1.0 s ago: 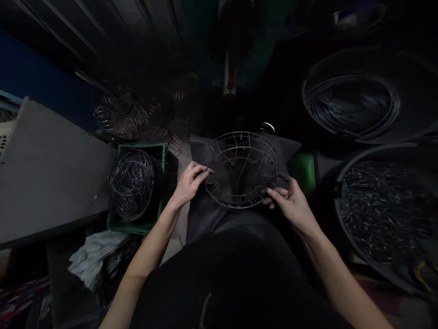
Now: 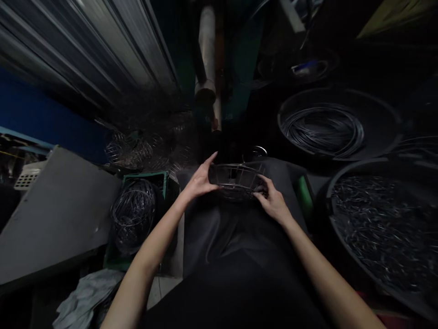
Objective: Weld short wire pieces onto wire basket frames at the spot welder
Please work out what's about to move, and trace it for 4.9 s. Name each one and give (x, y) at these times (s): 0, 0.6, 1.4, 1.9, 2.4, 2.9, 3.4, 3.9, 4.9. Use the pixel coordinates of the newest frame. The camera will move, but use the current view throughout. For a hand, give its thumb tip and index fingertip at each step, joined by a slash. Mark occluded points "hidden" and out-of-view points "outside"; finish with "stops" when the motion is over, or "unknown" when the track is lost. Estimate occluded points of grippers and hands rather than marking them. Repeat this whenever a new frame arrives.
round wire basket frame: (236, 180) (234, 180) (235, 177) (236, 171) (234, 173) (226, 169) (222, 162) (221, 152) (218, 141)
short wire piece: hidden hidden hidden hidden hidden (232, 164) (226, 159) (222, 151) (220, 142)
left hand: (222, 187)/(216, 152) (228, 188)/(217, 159) (226, 182)/(222, 161) (223, 176)/(221, 156) (224, 177)/(222, 159) (222, 175)/(221, 159) (219, 169)/(218, 154) (215, 163)/(214, 147) (214, 151)/(212, 137)
right hand: (257, 191)/(258, 174) (247, 186)/(239, 167) (373, 191)/(372, 193) unknown

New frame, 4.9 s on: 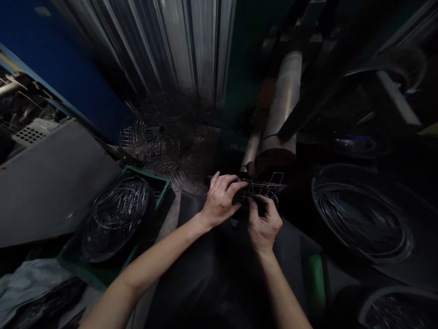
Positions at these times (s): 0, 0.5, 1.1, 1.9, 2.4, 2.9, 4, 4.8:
round wire basket frame: (249, 190) (250, 188) (250, 186) (248, 183) (235, 213) (252, 218) (244, 206) (248, 194)
short wire piece: hidden hidden hidden hidden hidden hidden (249, 205) (249, 193)
left hand: (238, 198)/(245, 184) (240, 195)/(245, 180) (240, 192)/(243, 178) (226, 197)/(215, 170) (207, 212)/(214, 194) (223, 222)/(236, 200) (221, 210)/(240, 192) (225, 197)/(240, 183)
right hand: (251, 199)/(251, 198) (250, 196)/(251, 195) (251, 195)/(250, 193) (388, 303)/(387, 296) outside unknown

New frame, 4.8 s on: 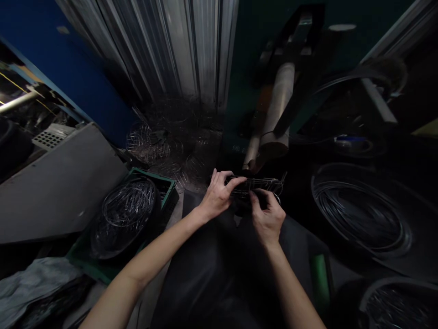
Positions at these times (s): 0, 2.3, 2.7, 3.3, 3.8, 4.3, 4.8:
round wire basket frame: (250, 187) (239, 184) (252, 203) (259, 202) (251, 204) (247, 191) (250, 185)
short wire piece: hidden hidden hidden hidden (259, 202) (252, 191) (251, 193)
left hand: (230, 191)/(244, 178) (216, 195)/(213, 174) (224, 207)/(229, 187) (233, 208)/(242, 189) (229, 207)/(248, 192) (229, 195)/(242, 181) (229, 190)/(244, 176)

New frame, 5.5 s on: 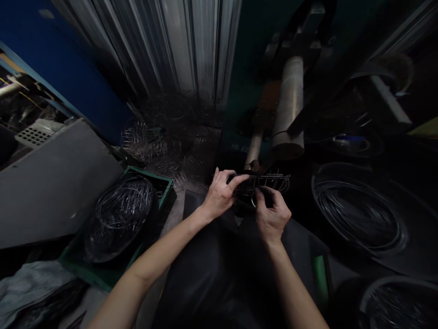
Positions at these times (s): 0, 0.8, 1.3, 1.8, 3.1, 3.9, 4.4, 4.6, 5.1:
round wire basket frame: (255, 185) (256, 182) (254, 213) (253, 224) (254, 232) (253, 190) (253, 185) (253, 184) (255, 181)
short wire piece: hidden hidden hidden hidden (261, 236) (252, 194) (252, 191) (251, 192) (254, 187)
left hand: (233, 190)/(247, 175) (238, 187)/(246, 174) (237, 214)/(251, 196) (231, 229)/(233, 206) (242, 238)/(254, 221) (241, 194)/(250, 181) (244, 189)/(251, 175) (244, 188)/(251, 173) (246, 188)/(243, 171)
right hand: (257, 190)/(258, 189) (257, 191)/(255, 187) (383, 306)/(390, 322) unknown

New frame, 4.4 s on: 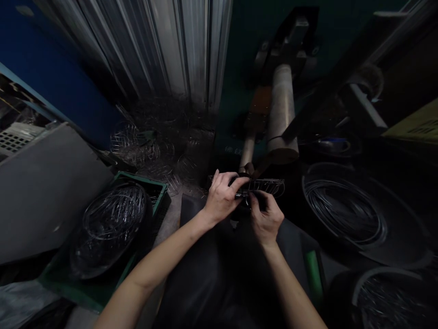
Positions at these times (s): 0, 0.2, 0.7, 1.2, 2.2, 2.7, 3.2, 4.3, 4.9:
round wire basket frame: (249, 188) (249, 187) (251, 184) (251, 213) (250, 201) (250, 190) (249, 185) (248, 192) (248, 189)
short wire piece: (248, 195) (248, 195) (251, 190) (250, 215) (250, 205) (250, 199) (249, 191) (250, 199) (248, 201)
left hand: (241, 193)/(247, 179) (241, 191)/(247, 176) (243, 192)/(239, 175) (241, 217)/(243, 198) (240, 207)/(243, 192) (241, 195)/(243, 181) unknown
right hand: (252, 195)/(252, 193) (252, 193)/(251, 192) (253, 193)/(252, 192) (253, 218)/(253, 217) (253, 207)/(253, 207) (252, 196)/(253, 195) (251, 193)/(251, 191) (253, 199)/(252, 200) (254, 196)/(253, 196)

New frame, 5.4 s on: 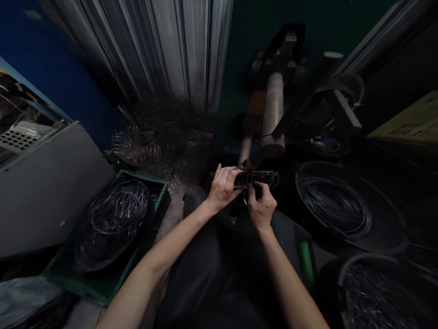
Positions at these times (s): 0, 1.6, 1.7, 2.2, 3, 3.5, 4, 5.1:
round wire basket frame: (246, 180) (246, 204) (245, 215) (252, 216) (251, 207) (245, 200) (244, 193) (250, 181)
short wire piece: hidden hidden hidden (276, 266) (268, 220) (248, 198) (245, 193) (246, 190)
left hand: (242, 185)/(242, 172) (219, 211)/(226, 189) (225, 217)/(237, 197) (229, 218)/(246, 201) (231, 210)/(246, 195) (224, 203)/(240, 190) (227, 196)/(242, 184) (233, 183)/(244, 171)
right hand: (251, 185)/(251, 184) (355, 304)/(356, 307) (366, 302)/(372, 312) (282, 261)/(277, 256) (270, 221)/(267, 222) (249, 200)/(249, 204) (248, 196)/(248, 196) (250, 183)/(251, 183)

